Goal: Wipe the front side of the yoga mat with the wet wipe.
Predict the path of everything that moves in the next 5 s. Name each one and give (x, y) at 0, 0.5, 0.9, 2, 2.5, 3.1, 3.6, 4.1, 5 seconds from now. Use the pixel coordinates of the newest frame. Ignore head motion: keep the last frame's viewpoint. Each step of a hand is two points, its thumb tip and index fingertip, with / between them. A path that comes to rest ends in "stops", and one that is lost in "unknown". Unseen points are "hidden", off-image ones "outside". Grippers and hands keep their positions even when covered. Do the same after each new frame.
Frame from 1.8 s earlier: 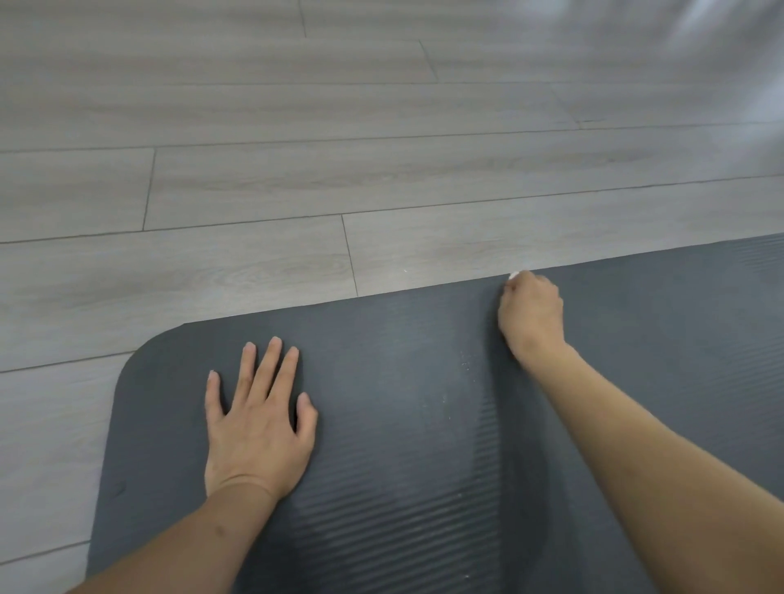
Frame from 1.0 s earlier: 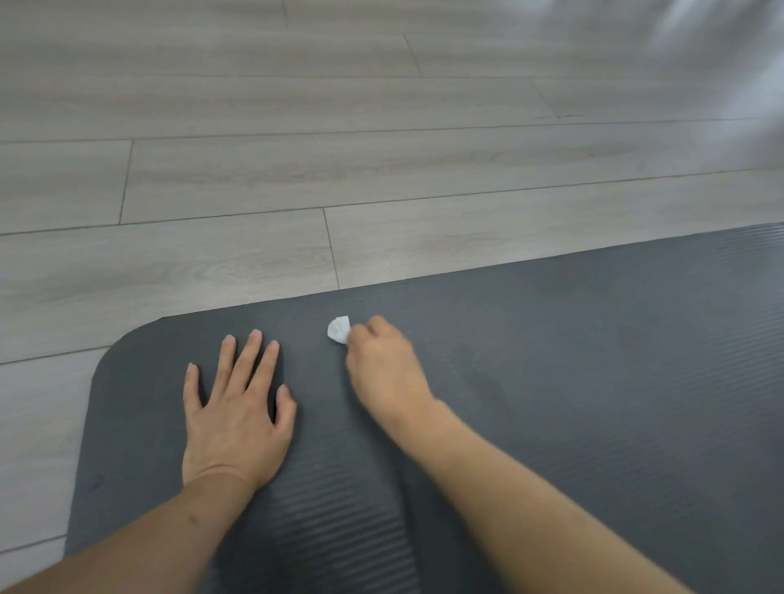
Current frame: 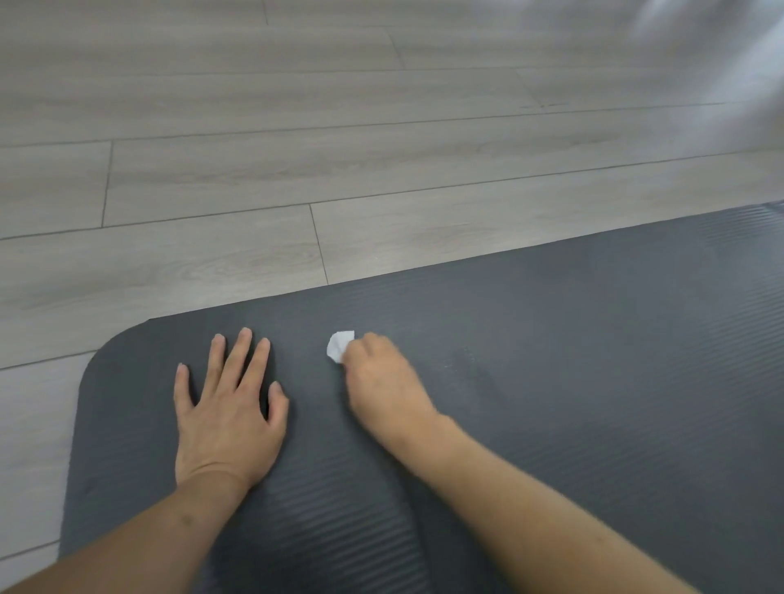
white wet wipe: (339, 345) (332, 372) (409, 341) (506, 320) (486, 337) (333, 421) (372, 418) (418, 375) (511, 366)
left hand: (272, 382)/(257, 341) (271, 383)/(256, 340) (274, 381)/(260, 340) (273, 382)/(258, 340) (272, 383)/(257, 340) (272, 383)/(257, 340) (272, 381)/(256, 339) (273, 384)/(258, 341) (277, 395)/(273, 376)
right hand: (366, 371)/(356, 367) (371, 398)/(358, 393) (436, 346)/(436, 356) (527, 341)/(523, 342) (499, 361)/(498, 360) (367, 446)/(358, 447) (390, 452)/(384, 448) (427, 402)/(423, 403) (520, 382)/(521, 375)

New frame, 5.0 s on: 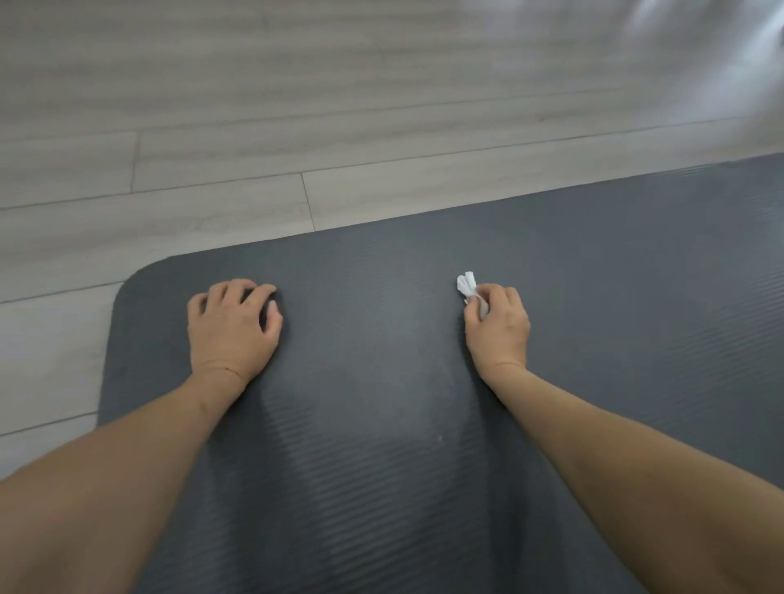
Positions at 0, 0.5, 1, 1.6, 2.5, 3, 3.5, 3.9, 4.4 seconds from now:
white wet wipe: (469, 288) (454, 305) (362, 337) (434, 272) (385, 346) (415, 338) (419, 356) (342, 403) (350, 417)
left hand: (268, 305)/(266, 296) (307, 371)/(297, 334) (306, 371)/(298, 335) (298, 370)/(296, 338) (299, 368)/(296, 337) (300, 369)/(298, 336) (300, 370)/(302, 336) (302, 371)/(305, 338) (306, 370)/(309, 339)
right hand: (477, 300)/(479, 296) (469, 322)/(466, 319) (377, 367)/(380, 369) (458, 286)/(457, 287) (417, 361)/(414, 365) (444, 351)/(443, 357) (452, 368)/(449, 373) (370, 432)/(364, 430) (385, 440)/(379, 442)

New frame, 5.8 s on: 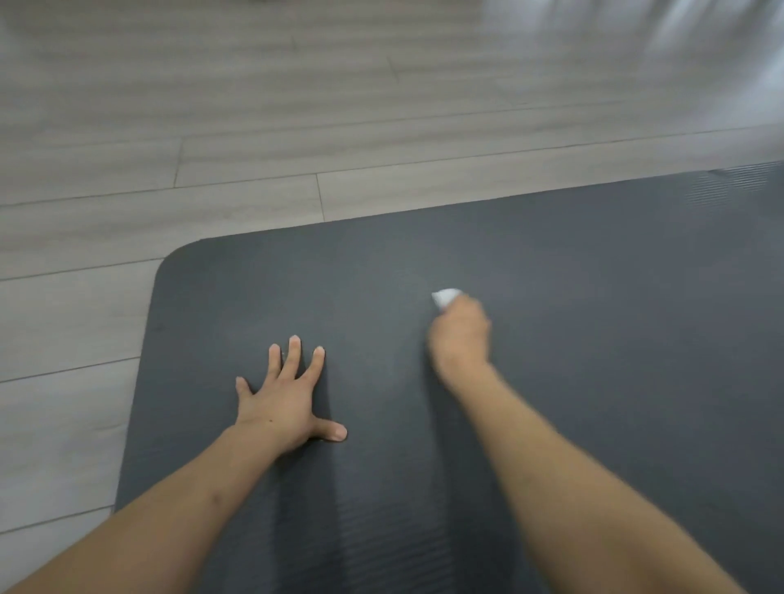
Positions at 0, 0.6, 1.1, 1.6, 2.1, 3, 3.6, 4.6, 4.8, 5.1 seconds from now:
white wet wipe: (446, 298) (375, 369) (399, 373) (394, 380) (462, 371) (567, 385) (554, 391) (526, 418) (467, 408) (407, 385)
left hand: (347, 432)/(317, 342) (342, 470)/(321, 362) (342, 467)/(318, 368) (343, 467)/(319, 370) (343, 466)/(318, 371) (358, 503)/(324, 398) (359, 500)/(336, 409) (359, 500)/(342, 413) stops
right hand: (455, 317)/(455, 309) (393, 394)/(390, 386) (412, 405)/(410, 397) (410, 406)/(408, 394) (469, 408)/(468, 398) (584, 406)/(587, 407) (574, 415)/(574, 408) (552, 428)/(556, 430) (489, 418)/(491, 419) (432, 388)/(431, 389)

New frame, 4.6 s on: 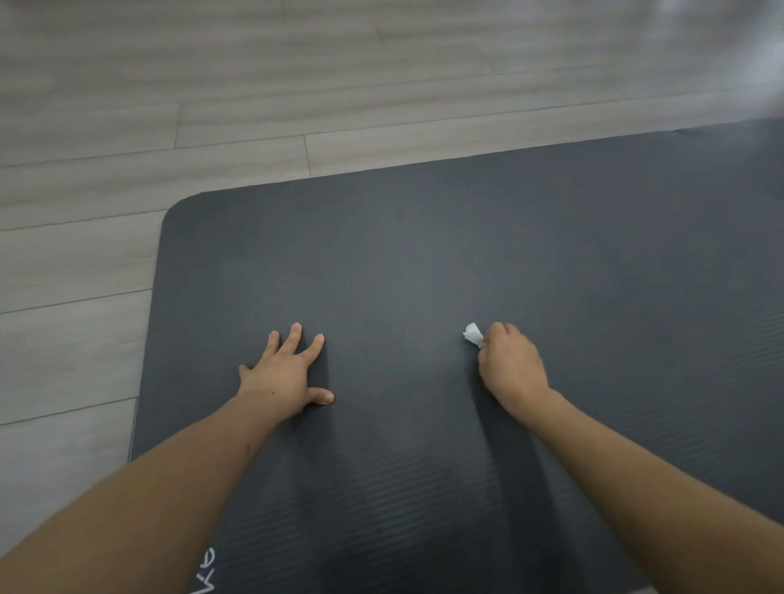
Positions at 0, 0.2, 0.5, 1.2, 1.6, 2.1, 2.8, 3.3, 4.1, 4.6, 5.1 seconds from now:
white wet wipe: (474, 334) (423, 324) (374, 306) (365, 328) (395, 400) (367, 379) (518, 351) (487, 345) (394, 433) (350, 403) (411, 393)
left hand: (334, 395)/(321, 331) (332, 398)/(321, 330) (333, 396)/(321, 333) (319, 420)/(316, 358) (324, 414)/(334, 367) (342, 445)/(335, 365) (347, 476)/(339, 380) (346, 477)/(340, 380) (345, 477)/(338, 379) (344, 482)/(337, 407) (344, 490)/(338, 405)
right hand: (494, 341)/(499, 344) (441, 332)/(443, 334) (395, 307)/(394, 310) (387, 343)/(383, 336) (411, 419)/(410, 423) (382, 405)/(383, 406) (540, 377)/(540, 376) (511, 358)/(512, 360) (421, 437)/(409, 440) (370, 417)/(357, 406) (425, 420)/(422, 406)

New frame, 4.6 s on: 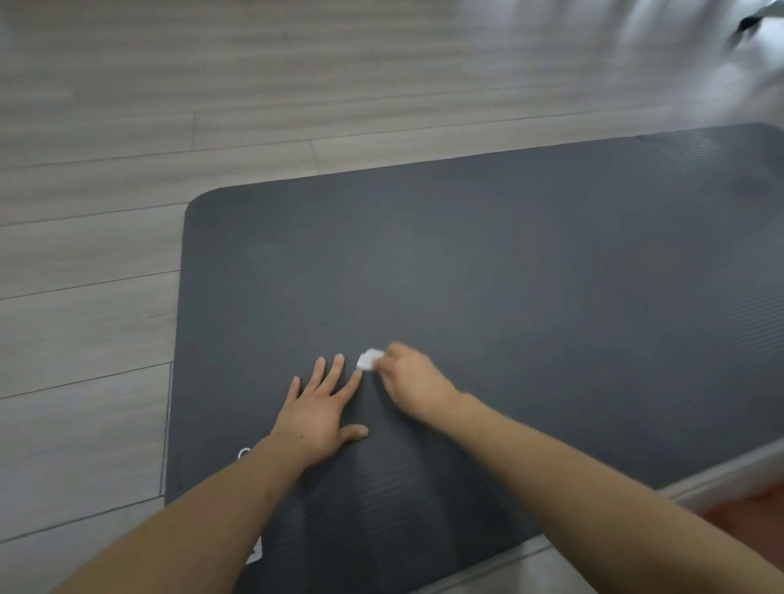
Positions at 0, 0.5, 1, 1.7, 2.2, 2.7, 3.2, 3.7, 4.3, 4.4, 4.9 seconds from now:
white wet wipe: (370, 359) (423, 350) (430, 359) (437, 391) (386, 409) (504, 355) (508, 358) (427, 386) (401, 394) (475, 358) (469, 375)
left hand: (368, 425)/(358, 363) (369, 432)/(359, 361) (369, 429)/(360, 362) (373, 412)/(373, 375) (373, 412)/(373, 376) (370, 412)/(373, 374) (370, 410)/(375, 374) (367, 412)/(373, 375) (363, 415)/(369, 379) stops
right hand: (388, 369)/(376, 362) (437, 371)/(433, 362) (437, 381)/(428, 363) (463, 400)/(457, 399) (408, 428)/(404, 426) (514, 366)/(516, 374) (515, 375)/(519, 373) (445, 399)/(446, 411) (421, 408)/(421, 418) (500, 369)/(498, 380) (493, 384)/(493, 392)

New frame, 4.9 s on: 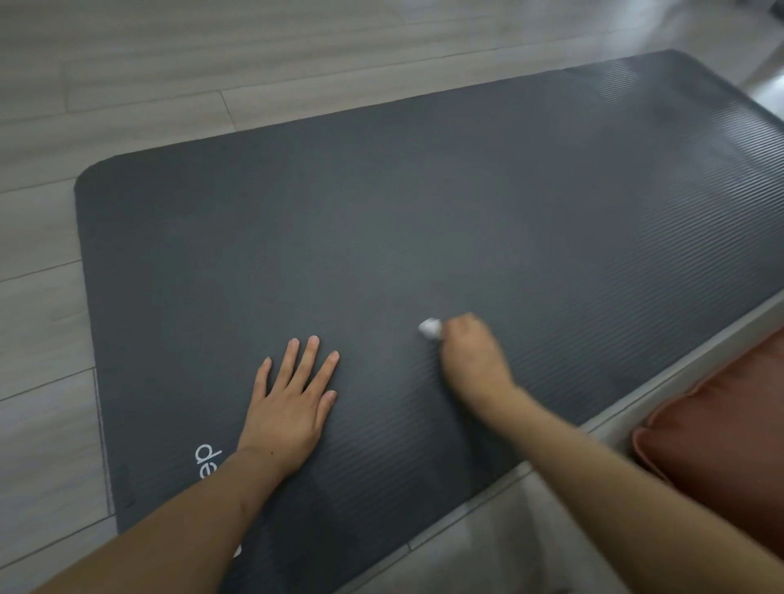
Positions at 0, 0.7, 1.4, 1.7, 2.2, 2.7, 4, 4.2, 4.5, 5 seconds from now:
white wet wipe: (431, 328) (490, 312) (359, 335) (474, 288) (496, 322) (516, 348) (400, 474) (535, 404) (395, 477) (334, 472)
left hand: (329, 389)/(330, 352) (332, 389)/(333, 347) (330, 386)/(323, 340) (333, 386)/(324, 343) (332, 383)/(324, 347) (349, 388)/(347, 351) (383, 396)/(388, 360) (383, 397)/(388, 360) (383, 397)/(387, 359) (329, 415)/(332, 385)
right hand: (456, 334)/(456, 341) (506, 326)/(505, 329) (381, 353)/(378, 352) (487, 304)/(486, 300) (515, 338)/(516, 345) (534, 363)/(534, 369) (422, 486)/(422, 494) (555, 420)/(552, 424) (420, 488)/(421, 493) (355, 487)/(352, 497)

